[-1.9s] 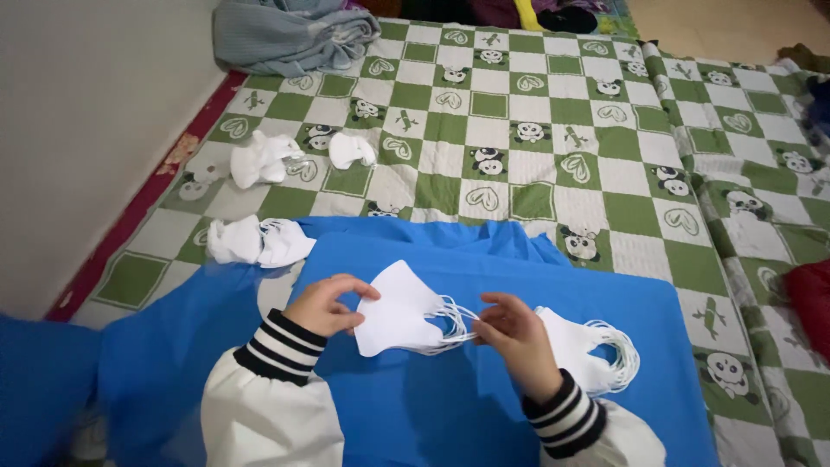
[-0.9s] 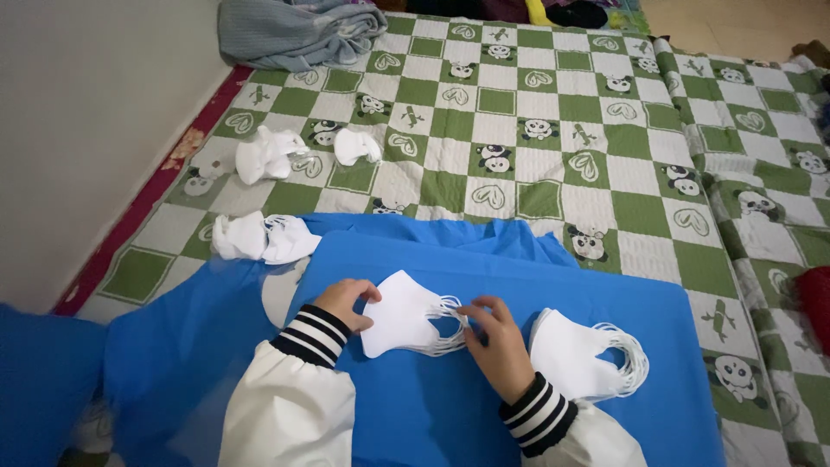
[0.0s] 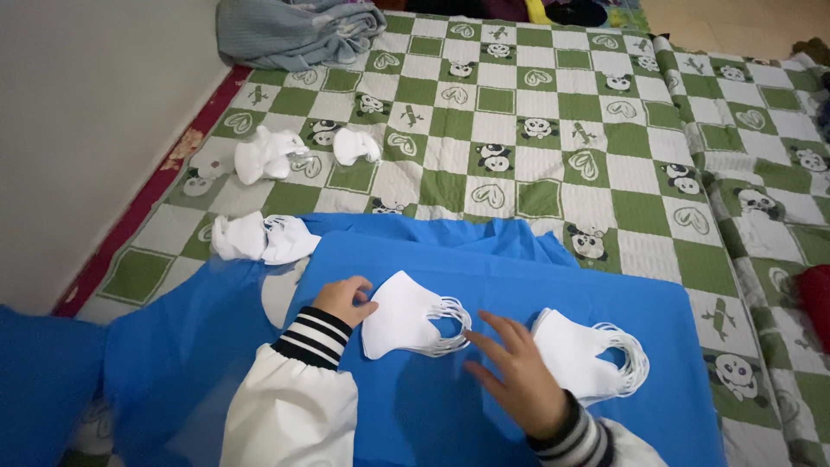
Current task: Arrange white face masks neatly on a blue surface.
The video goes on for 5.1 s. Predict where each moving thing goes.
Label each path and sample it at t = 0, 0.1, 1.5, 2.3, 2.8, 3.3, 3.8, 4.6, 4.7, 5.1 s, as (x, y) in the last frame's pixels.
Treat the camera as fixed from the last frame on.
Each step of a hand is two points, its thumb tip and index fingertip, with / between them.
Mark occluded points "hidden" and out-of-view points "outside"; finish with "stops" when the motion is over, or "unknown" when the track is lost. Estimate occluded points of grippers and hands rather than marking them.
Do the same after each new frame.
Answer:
white face mask: (569, 350) (569, 350) (558, 355) (566, 389) (482, 331) (391, 316) stops
left hand: (378, 305)/(370, 289) (379, 302)/(372, 285) (519, 376)/(515, 364) (505, 374)/(520, 377) (441, 334)/(462, 322) (372, 322)/(383, 299) (362, 328)/(374, 304) stops
right hand: (467, 365)/(464, 333) (487, 367)/(482, 337) (655, 344)/(648, 338) (602, 400)/(592, 340) (545, 379)/(542, 332) (485, 339)/(479, 337) (469, 334)/(465, 327) (457, 348)/(444, 331) (448, 355)/(432, 336) (451, 352)/(441, 335)

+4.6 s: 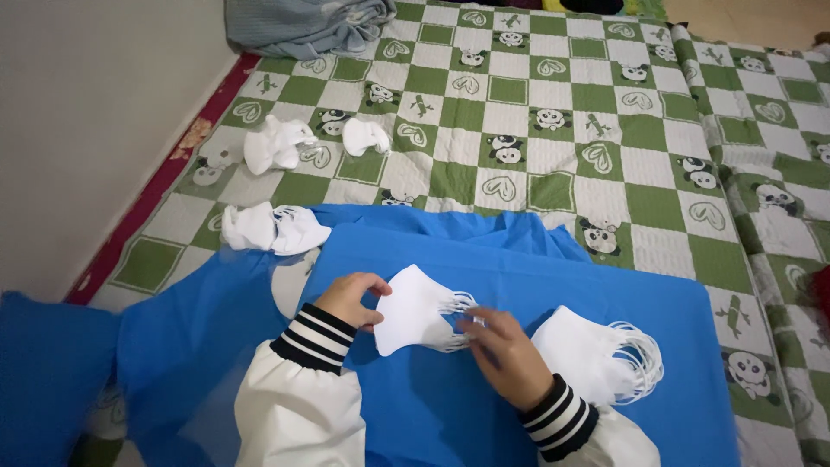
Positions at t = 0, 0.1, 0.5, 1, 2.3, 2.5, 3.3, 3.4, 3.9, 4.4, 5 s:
white face mask: (573, 352) (573, 352) (573, 352) (573, 352) (576, 358) (574, 362) (485, 367) (466, 354) (412, 315) stops
left hand: (379, 320)/(389, 298) (379, 320)/(389, 297) (378, 318)/(386, 295) (381, 315)/(385, 292) (389, 310)/(382, 280) (406, 305)/(408, 281) (453, 351)/(464, 341) (441, 341)/(442, 328) (392, 306)/(397, 298) (385, 323)/(389, 297) (386, 326)/(392, 294)
right hand: (471, 342)/(459, 325) (462, 349)/(446, 329) (465, 346)/(455, 328) (466, 348)/(457, 330) (594, 336)/(600, 324) (599, 340)/(603, 336) (548, 377)/(557, 307) (551, 364)/(561, 299) (492, 335)/(513, 293) (482, 323)/(484, 304) (480, 319)/(475, 316)

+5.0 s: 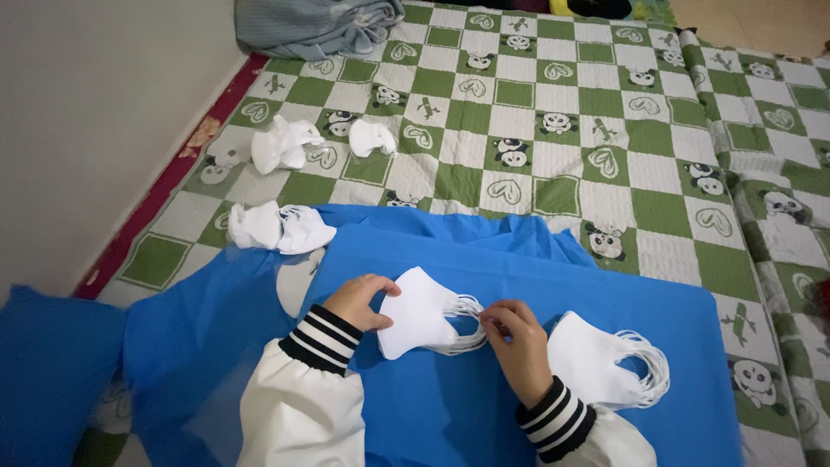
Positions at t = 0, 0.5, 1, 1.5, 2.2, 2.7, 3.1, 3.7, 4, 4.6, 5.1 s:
white face mask: (584, 358) (584, 358) (584, 358) (584, 358) (584, 358) (584, 358) (584, 358) (600, 377) (604, 376) (553, 414) (471, 360)
left hand: (390, 325)/(397, 294) (387, 324)/(391, 294) (383, 320)/(391, 292) (385, 321)/(391, 292) (389, 316)/(390, 290) (389, 310)/(386, 298) (389, 310)/(387, 299) (395, 306)/(384, 300) (438, 315)/(435, 314) (514, 402)/(531, 378) (430, 335)/(452, 329)
right hand: (484, 320)/(479, 318) (484, 325)/(477, 315) (474, 341)/(466, 325) (463, 354)/(462, 344) (464, 357)/(464, 324) (463, 355)/(464, 313) (509, 376)/(504, 333) (603, 434)/(591, 377) (610, 425)/(595, 395) (529, 446)/(527, 416) (549, 389)/(548, 351)

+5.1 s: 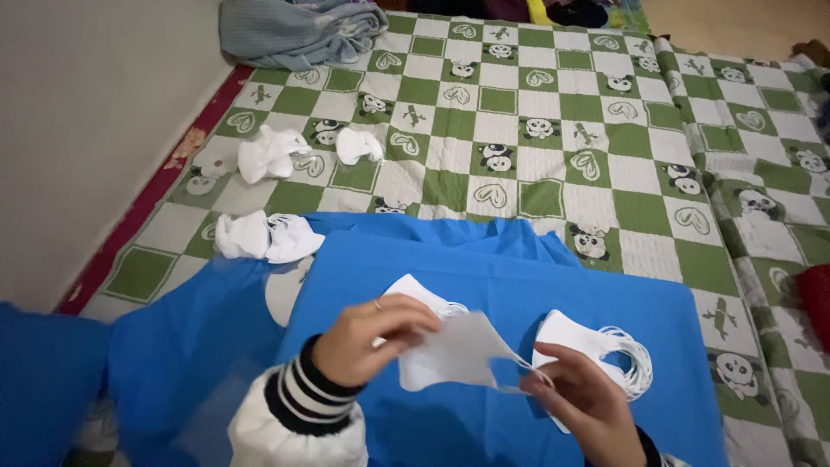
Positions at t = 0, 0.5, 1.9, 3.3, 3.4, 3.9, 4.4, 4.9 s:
white face mask: (450, 353) (404, 320) stops
white face mask: (565, 333) (565, 333) (565, 333) (565, 333) (565, 333) (568, 362) (569, 352) (512, 355)
left hand: (416, 336)/(438, 329) (381, 317)/(393, 292) (378, 317)/(386, 296) (376, 313)/(379, 291) (374, 313)/(377, 293) (381, 314)/(378, 292) (395, 284)/(397, 265) (483, 345)/(486, 341)
right hand: (535, 385)/(533, 349) (476, 338)/(478, 312) (467, 335)/(455, 328) (472, 340)/(467, 319) (493, 341)/(489, 310) (568, 352)/(575, 324) (585, 314)/(585, 318) (529, 339)/(530, 335)

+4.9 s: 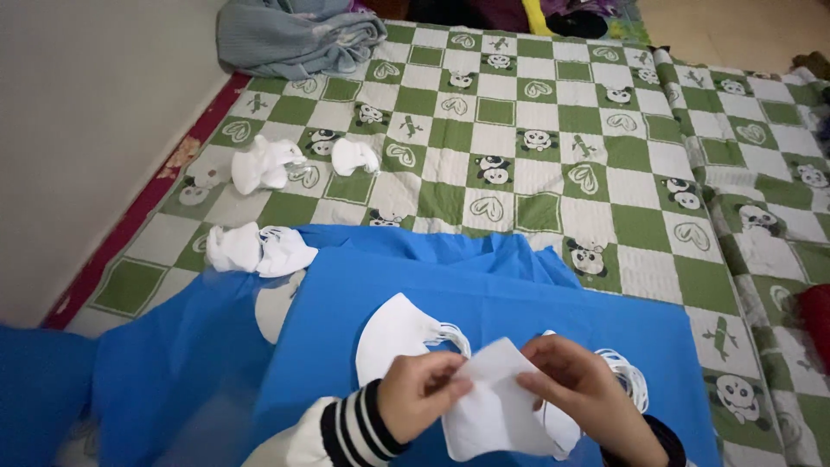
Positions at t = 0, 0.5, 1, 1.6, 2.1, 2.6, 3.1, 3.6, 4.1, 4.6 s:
white face mask: (495, 405) (404, 352) (391, 343) stops
left hand: (470, 382)/(474, 376) (384, 339)/(376, 321) (373, 353)/(373, 324) (373, 355)/(373, 323) (378, 359)/(372, 319) (380, 390)/(371, 312) (381, 389)/(367, 310) stops
right hand: (519, 375)/(520, 369) (486, 357)/(487, 334) (464, 360)/(453, 348) (458, 364)/(454, 353) (440, 402)/(441, 358) (448, 383)/(444, 377) (419, 394)/(439, 356) (427, 382)/(429, 365) (411, 388)/(411, 345) (415, 376)/(406, 356)

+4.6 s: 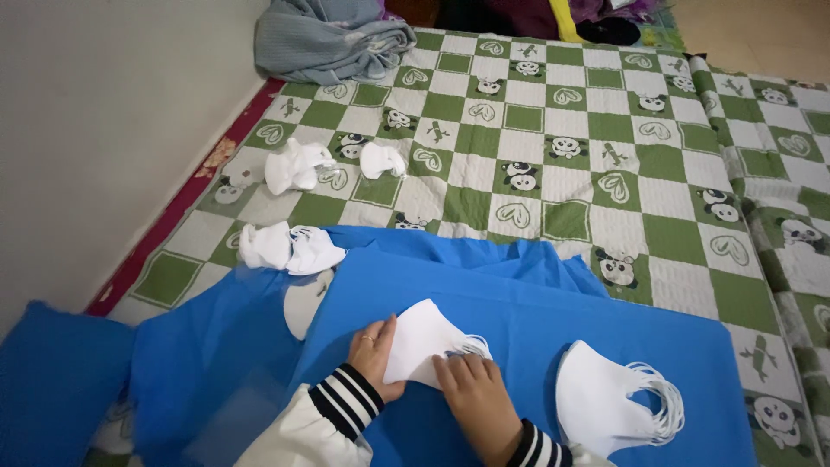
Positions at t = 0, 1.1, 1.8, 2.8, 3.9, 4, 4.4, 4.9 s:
white face mask: (594, 393) (594, 393) (592, 395) (506, 437) (441, 422) (418, 367) (417, 342) (419, 343)
left hand: (406, 383)/(391, 315) (406, 377)/(415, 334) (408, 384)/(407, 315) (487, 429)/(499, 406) (400, 408)/(413, 395) (384, 365)/(397, 336) (391, 346)/(397, 319) (392, 350)/(398, 322)
right hand: (443, 378)/(434, 358) (466, 389)/(454, 362) (600, 461)/(604, 400) (530, 445)/(556, 445) (487, 445)/(482, 438) (495, 407)/(488, 408) (489, 367)/(487, 379) (489, 365)/(491, 384)

